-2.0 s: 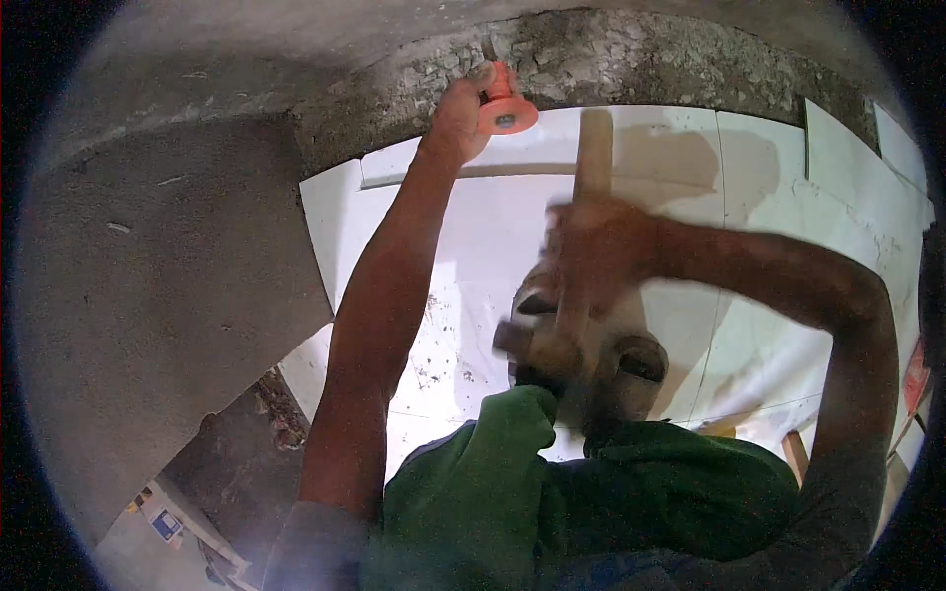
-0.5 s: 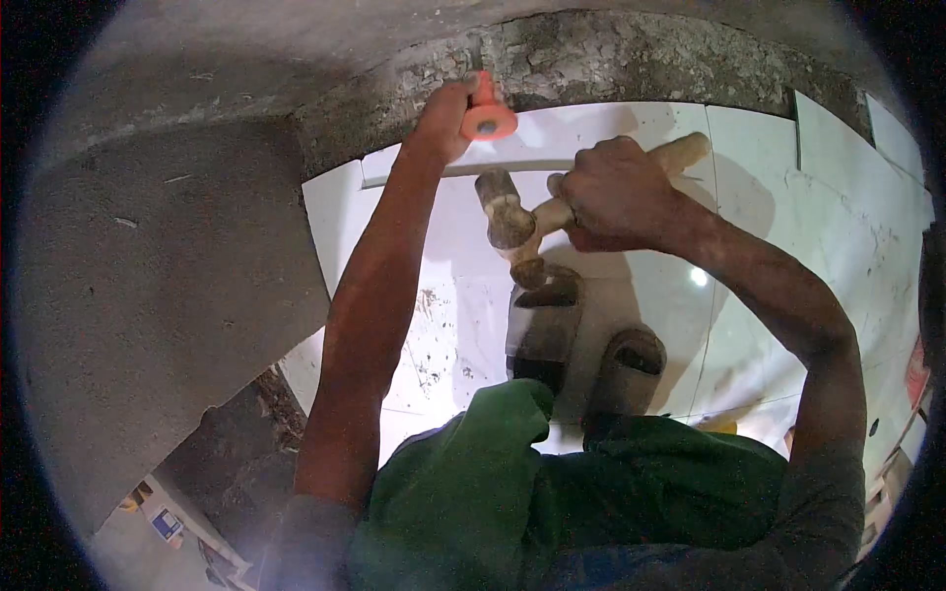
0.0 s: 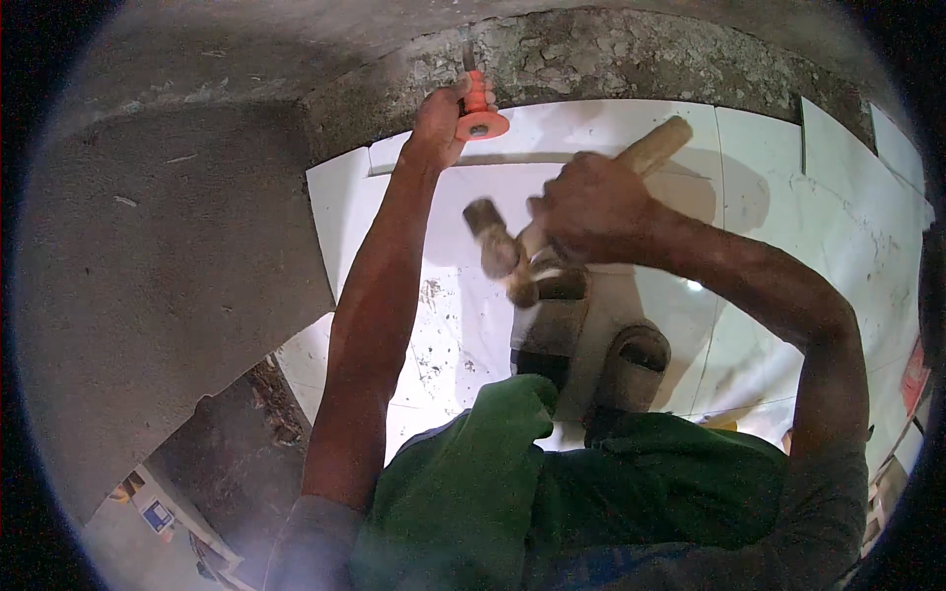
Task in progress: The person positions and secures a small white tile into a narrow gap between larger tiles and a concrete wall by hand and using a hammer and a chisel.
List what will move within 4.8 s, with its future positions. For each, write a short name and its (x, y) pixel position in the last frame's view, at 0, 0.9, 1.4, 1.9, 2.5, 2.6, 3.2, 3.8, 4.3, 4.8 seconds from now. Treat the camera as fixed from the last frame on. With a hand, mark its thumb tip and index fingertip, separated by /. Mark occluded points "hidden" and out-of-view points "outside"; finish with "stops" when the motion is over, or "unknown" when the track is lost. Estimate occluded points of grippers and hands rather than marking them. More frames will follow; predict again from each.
chisel with orange grip: (476, 92) (467, 91) (474, 78) (473, 79) (472, 75) (471, 73) (481, 82) (496, 61) (486, 92) (484, 96)
ball-peen hammer with wooden handle: (550, 225) (521, 262) (530, 139) (513, 205) (533, 125) (539, 151) (627, 261) (559, 168) (598, 194) (573, 211)
left hand: (464, 76)/(484, 84) (460, 74)/(476, 77) (467, 67)/(479, 74) (467, 65)/(475, 70) (466, 59)/(477, 61) (460, 65)/(459, 66) (482, 69)/(491, 76) (477, 28)/(494, 32) (480, 74)/(494, 78) (471, 73)/(490, 78)
right hand: (564, 239)/(561, 216) (543, 242)/(529, 227) (547, 171)/(543, 155) (531, 217)/(523, 193) (552, 160)/(556, 142) (563, 165)/(567, 146) (651, 274)/(651, 252) (583, 183)/(581, 165) (621, 212)/(618, 190) (591, 222)/(588, 204)

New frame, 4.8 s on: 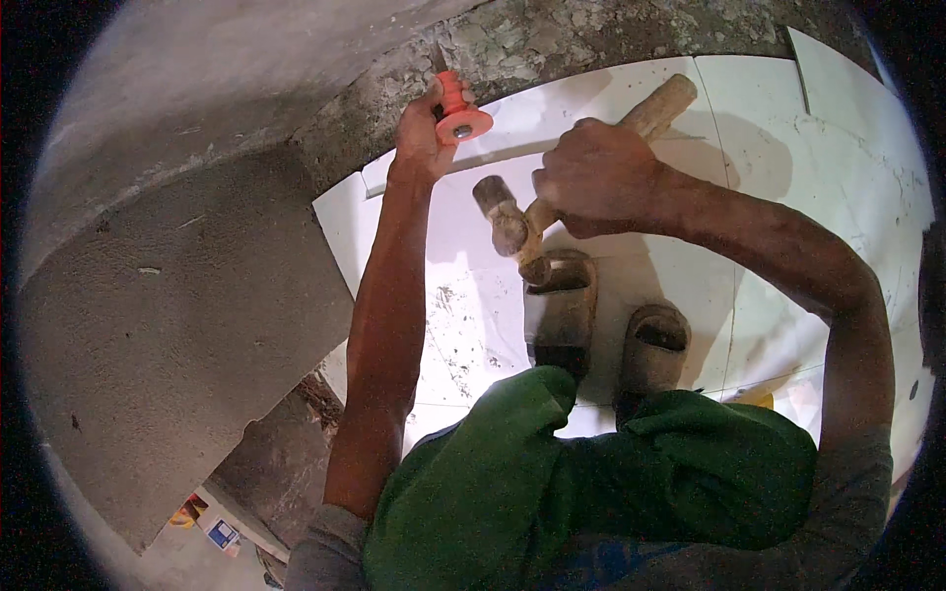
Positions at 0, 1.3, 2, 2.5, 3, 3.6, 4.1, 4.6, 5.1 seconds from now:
chisel with orange grip: (452, 98) (469, 108) (557, 325) (500, 325) (384, 219) (371, 143) (368, 144) (370, 136) (380, 137)
ball-peen hammer with wooden handle: (556, 201) (614, 191) (749, 185) (761, 201) (626, 224) (473, 233) (423, 280) (422, 259) (435, 264)
left hand: (433, 79)/(455, 78) (464, 85)/(481, 88) (568, 352)/(557, 339) (509, 343)/(505, 339) (377, 223)/(403, 219) (361, 135)/(387, 134) (359, 138)/(383, 135) (357, 134)/(380, 126) (370, 133)/(389, 122)
right hand: (577, 209)/(571, 190) (646, 197)/(643, 164) (752, 208)/(755, 203) (748, 215)/(757, 229) (624, 247)/(649, 247) (472, 257)/(499, 230) (429, 303)/(436, 276) (426, 270)/(428, 241) (440, 283)/(448, 247)

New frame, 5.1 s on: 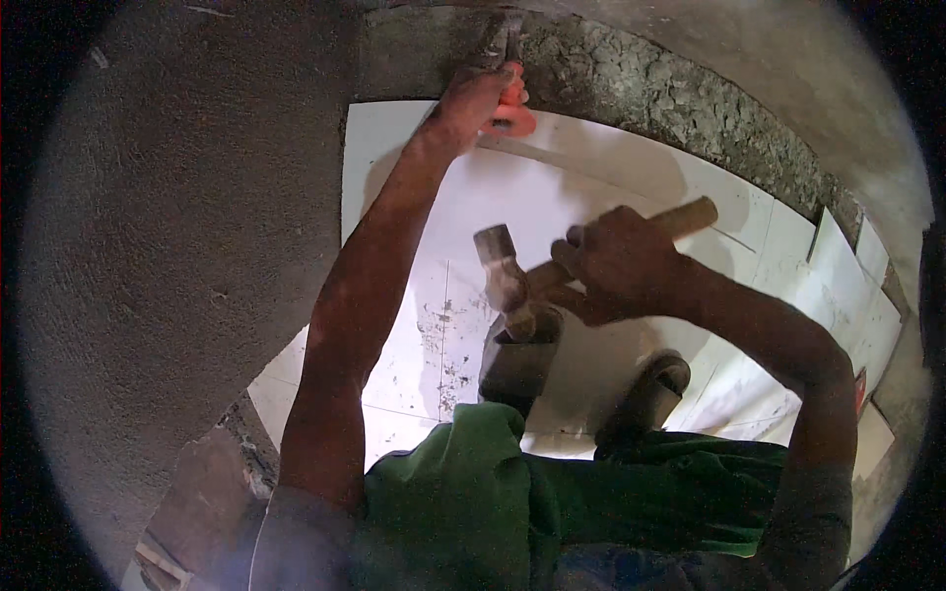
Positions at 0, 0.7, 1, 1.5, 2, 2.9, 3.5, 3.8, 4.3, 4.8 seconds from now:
chisel with orange grip: (511, 83) (528, 79) (530, 76) (537, 73) (518, 64) (451, 81) (492, 73) (490, 72) (479, 70) (480, 67)
ball-peen hammer with wooden handle: (559, 269) (556, 284) (551, 270) (572, 265) (559, 168) (549, 254) (521, 275) (521, 277) (519, 296) (526, 154)
left hand: (514, 73)/(525, 75) (525, 71)/(530, 77) (527, 70)/(540, 73) (522, 63)/(532, 68) (519, 55)/(530, 58) (433, 92)/(459, 76) (483, 67)/(503, 68) (468, 76)/(496, 61) (473, 68)/(490, 68) (468, 55)/(485, 57)
right hand: (565, 295)/(583, 258) (568, 300)/(570, 268) (572, 294)/(568, 256) (585, 266)/(575, 239) (560, 195)/(582, 171) (547, 284)/(576, 248) (537, 287)/(549, 251) (525, 298)/(533, 257) (537, 285)/(546, 245) (530, 221)/(527, 192)

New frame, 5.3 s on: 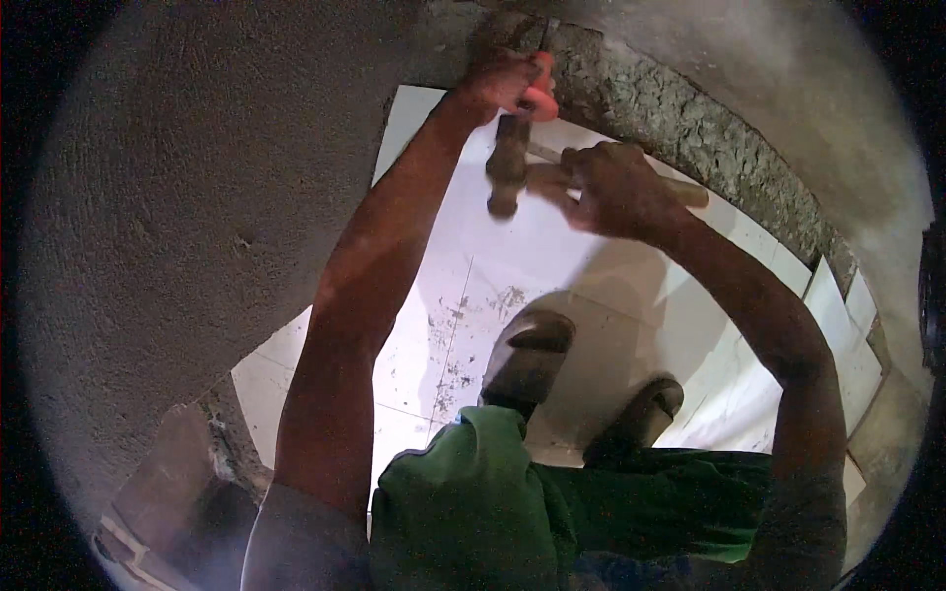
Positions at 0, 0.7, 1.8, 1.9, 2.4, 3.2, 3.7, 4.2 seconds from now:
chisel with orange grip: (541, 74) (553, 77) (525, 77) (506, 66) (501, 90) (559, 112) (533, 89) (542, 93)
ball-peen hammer with wooden handle: (559, 177) (574, 157) (736, 381) (723, 390) (672, 379) (694, 362) (687, 349) (582, 311)
left hand: (541, 75)/(544, 85) (553, 68)/(556, 79) (532, 60)/(536, 71) (519, 38)/(526, 47) (519, 73)/(504, 85) (568, 106)/(550, 116) (543, 81)/(540, 88) (551, 78)/(546, 88)
right hand: (555, 216)/(560, 187) (565, 222)/(563, 194) (724, 390)/(738, 388) (721, 403)/(730, 404) (676, 393)/(676, 380) (696, 374)/(700, 373) (691, 363)/(701, 369) (585, 349)/(591, 323)

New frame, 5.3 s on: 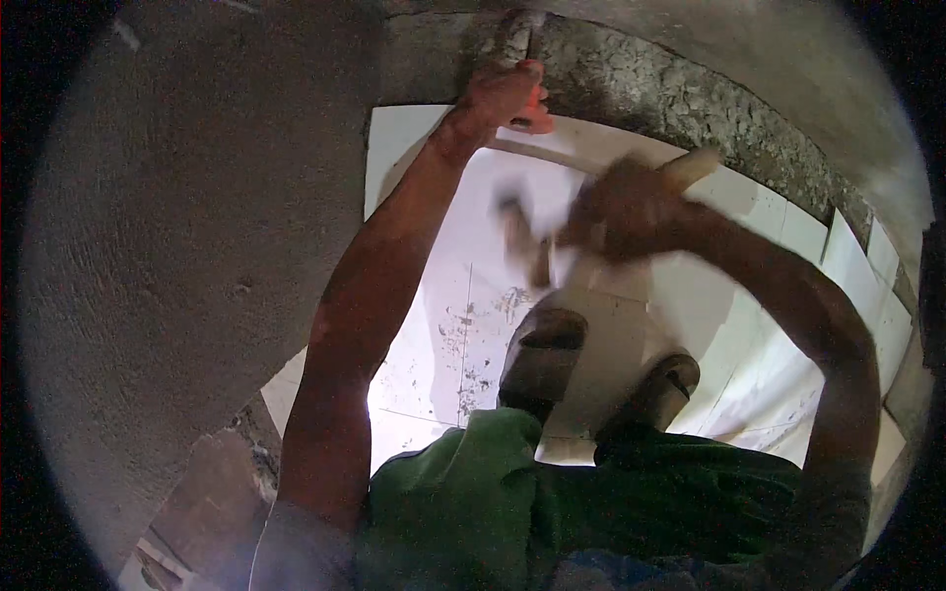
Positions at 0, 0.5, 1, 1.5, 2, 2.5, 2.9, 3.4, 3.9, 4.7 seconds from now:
chisel with orange grip: (532, 86) (541, 65) (559, 94) (555, 90) (552, 94) (539, 87) (563, 90) (574, 83) (575, 77) (548, 96)
ball-peen hammer with wooden handle: (573, 222) (574, 152) (602, 257) (583, 268) (599, 280) (596, 196) (605, 193) (605, 253) (616, 275) (619, 254)
left hand: (526, 65)/(532, 75) (548, 65)/(542, 63) (563, 79)/(565, 88) (557, 75)/(564, 84) (555, 80)/(562, 90) (544, 89)/(551, 80) (559, 72)/(571, 78) (575, 66)/(580, 76) (573, 72)/(572, 79) (549, 77)/(557, 92)
right hand: (583, 242)/(580, 227) (568, 190)/(585, 178) (599, 284)/(622, 256) (582, 297)/(607, 265) (604, 310)/(622, 277) (597, 233)/(608, 212) (606, 222)/(622, 206) (624, 267)/(626, 244) (642, 277)/(634, 245) (623, 279)/(643, 249)

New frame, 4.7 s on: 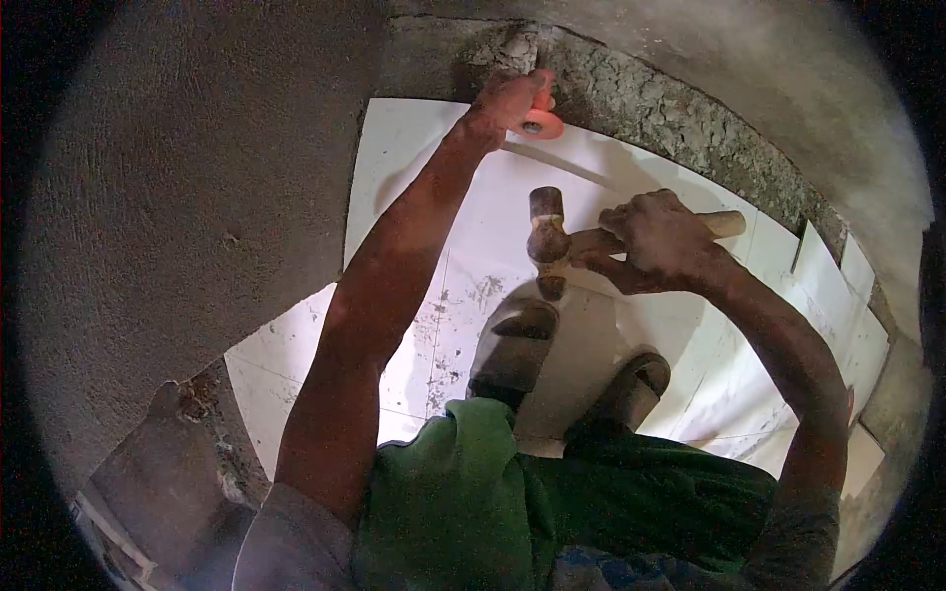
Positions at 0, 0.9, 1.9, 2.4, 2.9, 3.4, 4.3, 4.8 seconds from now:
chisel with orange grip: (541, 98) (540, 79) (574, 91) (583, 78) (574, 61) (617, 292) (605, 357) (605, 357)
ball-peen hammer with wooden handle: (597, 242) (567, 153) (582, 252) (626, 181) (691, 298) (683, 372) (692, 385) (697, 392)
left hand: (544, 80)/(550, 95) (548, 84)/(549, 86) (566, 66)/(568, 81) (582, 50)/(586, 64) (578, 54)/(567, 52) (607, 310)/(595, 300) (594, 212)/(582, 209) (573, 84)/(550, 46)
right hand: (600, 265)/(620, 240) (571, 199)/(587, 185) (597, 263)/(607, 232) (634, 211)/(641, 187) (694, 315)/(712, 305) (676, 388)/(689, 379) (688, 396)/(698, 388) (687, 399)/(697, 380)

